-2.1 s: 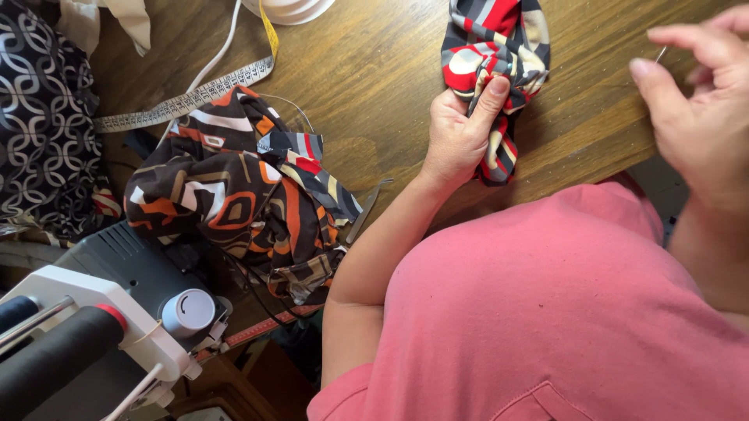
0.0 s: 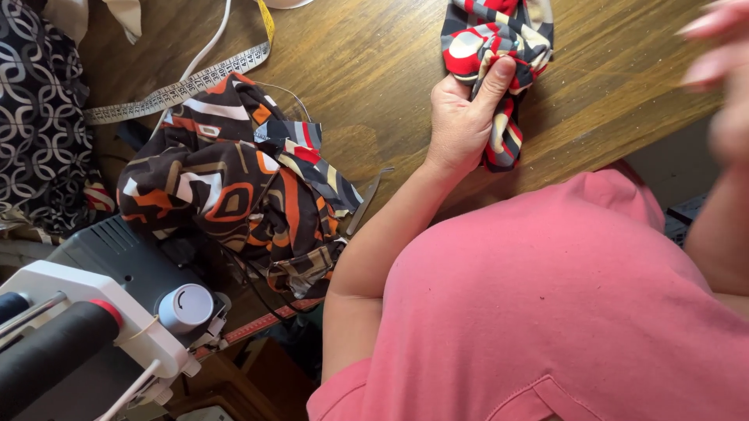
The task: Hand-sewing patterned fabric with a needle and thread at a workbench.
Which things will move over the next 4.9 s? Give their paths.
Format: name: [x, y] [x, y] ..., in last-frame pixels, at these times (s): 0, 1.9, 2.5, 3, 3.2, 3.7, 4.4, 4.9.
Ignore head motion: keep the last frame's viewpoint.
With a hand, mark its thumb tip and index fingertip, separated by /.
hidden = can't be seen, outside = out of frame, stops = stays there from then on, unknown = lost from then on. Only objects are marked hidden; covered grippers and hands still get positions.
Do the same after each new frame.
sewing needle with orange thread: hidden hidden [558, 72] [553, 76] [549, 76] [540, 77] [545, 74] [547, 73]
left hand: [507, 63]/[513, 55] [511, 60]/[521, 64] [515, 62]/[520, 76] [514, 63]/[521, 72] [514, 63]/[523, 69] [514, 64]/[524, 70] [517, 67]/[523, 90] [520, 69]/[519, 94]
right hand: [729, 49]/[692, 68] outside/[708, 58] [565, 66]/[571, 72] [564, 71]/[568, 80] [559, 73]/[563, 79] [548, 78]/[555, 74] [545, 78]/[556, 69] [543, 71]/[566, 55]

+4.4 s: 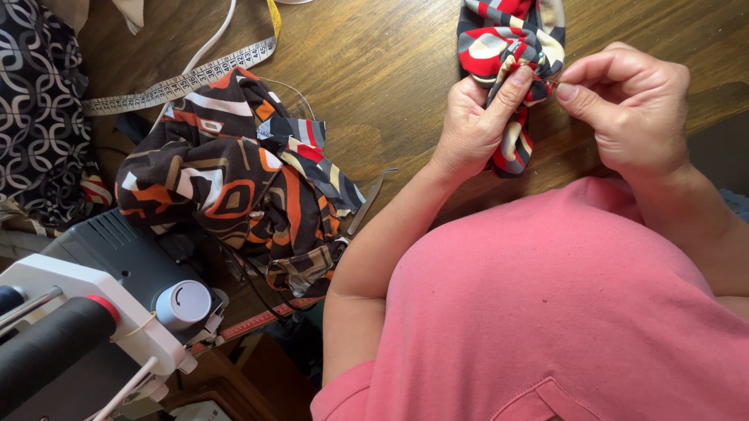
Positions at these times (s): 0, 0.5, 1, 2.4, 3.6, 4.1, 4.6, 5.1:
sewing needle with orange thread: [552, 81] [555, 80] [549, 65] hidden [557, 76] [557, 75] [554, 78] [561, 82]
left hand: [526, 73]/[531, 96] [529, 75]/[526, 100] [529, 71]/[532, 81] [523, 69]/[531, 79] [526, 70]/[533, 84] [527, 68]/[535, 67] [529, 72]/[537, 78] [543, 82]/[547, 68]
right hand: [552, 84]/[564, 76] [551, 77]/[575, 63] [540, 76]/[558, 55] outside/[719, 15] [569, 74]/[570, 70] [571, 71]/[570, 70] [563, 75]/[566, 77] [567, 75]/[575, 77]

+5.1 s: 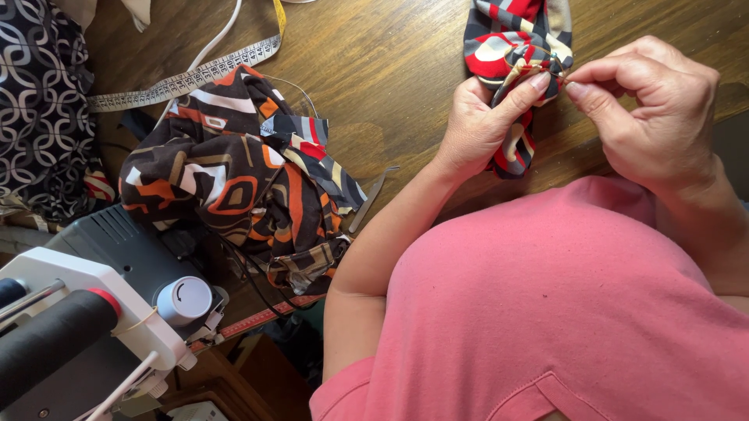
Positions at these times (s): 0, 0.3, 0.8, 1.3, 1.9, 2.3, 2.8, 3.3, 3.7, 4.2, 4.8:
sewing needle with orange thread: [561, 82] [562, 86] [564, 90] [567, 88] [562, 85] [559, 86] [558, 91] [562, 81] [561, 68] [568, 64] [605, 96]
left hand: [543, 82]/[547, 68] [546, 88]/[548, 80] [550, 94]/[552, 93] [539, 82]/[552, 83] [537, 79]/[549, 79] [535, 77]/[541, 87] [535, 84]/[542, 77] [546, 91]/[551, 89] [550, 90]/[554, 86] [554, 95]/[552, 105] [547, 88]/[549, 88]
right hand: [566, 75]/[574, 77] [563, 78]/[576, 82] [565, 86]/[577, 83] [570, 86]/[578, 83] [566, 85]/[574, 79] [565, 88]/[572, 80] [555, 93]/[574, 87] [549, 93]/[586, 55] [600, 41]/[597, 39] [578, 57]/[579, 52] [621, 121]/[612, 104]

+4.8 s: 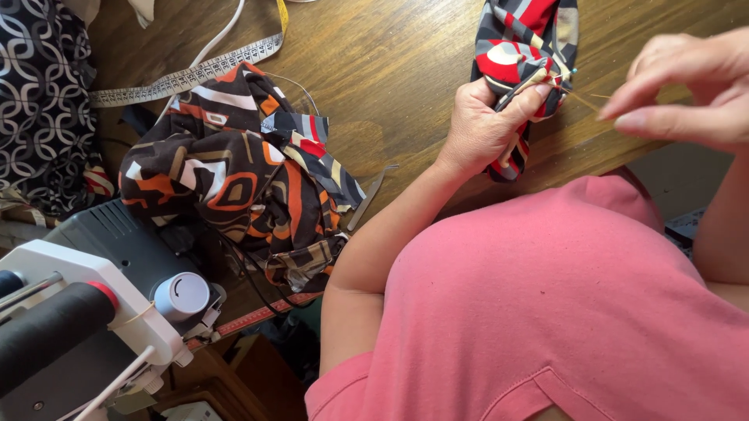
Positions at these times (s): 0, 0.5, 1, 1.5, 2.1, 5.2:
sewing needle with orange thread: [600, 97] [560, 45] hidden hidden hidden hidden
left hand: [544, 89]/[547, 89] [548, 91]/[551, 79] [538, 75]/[541, 69] [542, 79]/[543, 90] [545, 99]/[539, 94] [548, 99]/[530, 110]
right hand: [616, 122]/[608, 105] [574, 31]/[582, 59] [543, 137]/[542, 129] [571, 49]/[584, 49] [543, 93]/[557, 82] outside

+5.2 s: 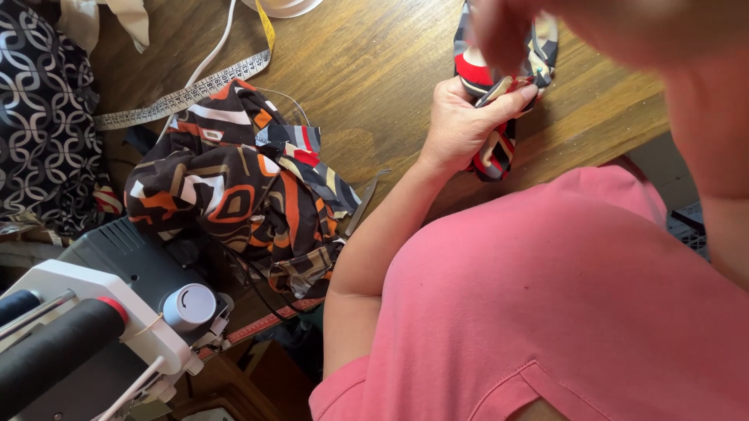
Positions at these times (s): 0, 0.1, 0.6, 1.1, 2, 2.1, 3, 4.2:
left hand: [531, 94]/[515, 106] [523, 97]/[517, 97] [505, 84]/[522, 83] [510, 84]/[526, 84] [509, 81]/[520, 95] [510, 83]/[521, 95] [514, 85]/[522, 96] [523, 95]/[528, 113]
right hand: outside/[741, 129] [601, 121]/[607, 160] [653, 174]/[656, 181] [561, 85]/[563, 89] [556, 86]/[556, 91] [558, 85]/[558, 90] [554, 91]/[556, 96] [540, 92]/[562, 85]

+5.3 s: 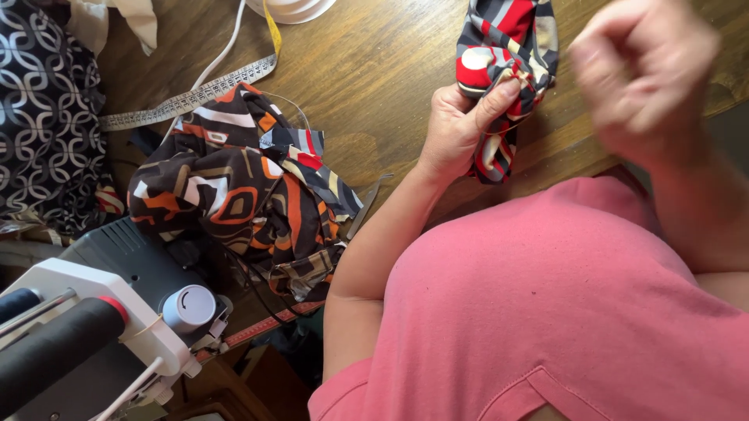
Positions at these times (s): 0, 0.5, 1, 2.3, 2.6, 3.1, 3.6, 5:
left hand: [515, 91]/[521, 84] [502, 82]/[511, 72] [509, 81]/[518, 74] [513, 83]/[520, 82] [514, 81]/[522, 85] [516, 80]/[527, 76] [515, 84]/[526, 81] [519, 86]/[527, 82]

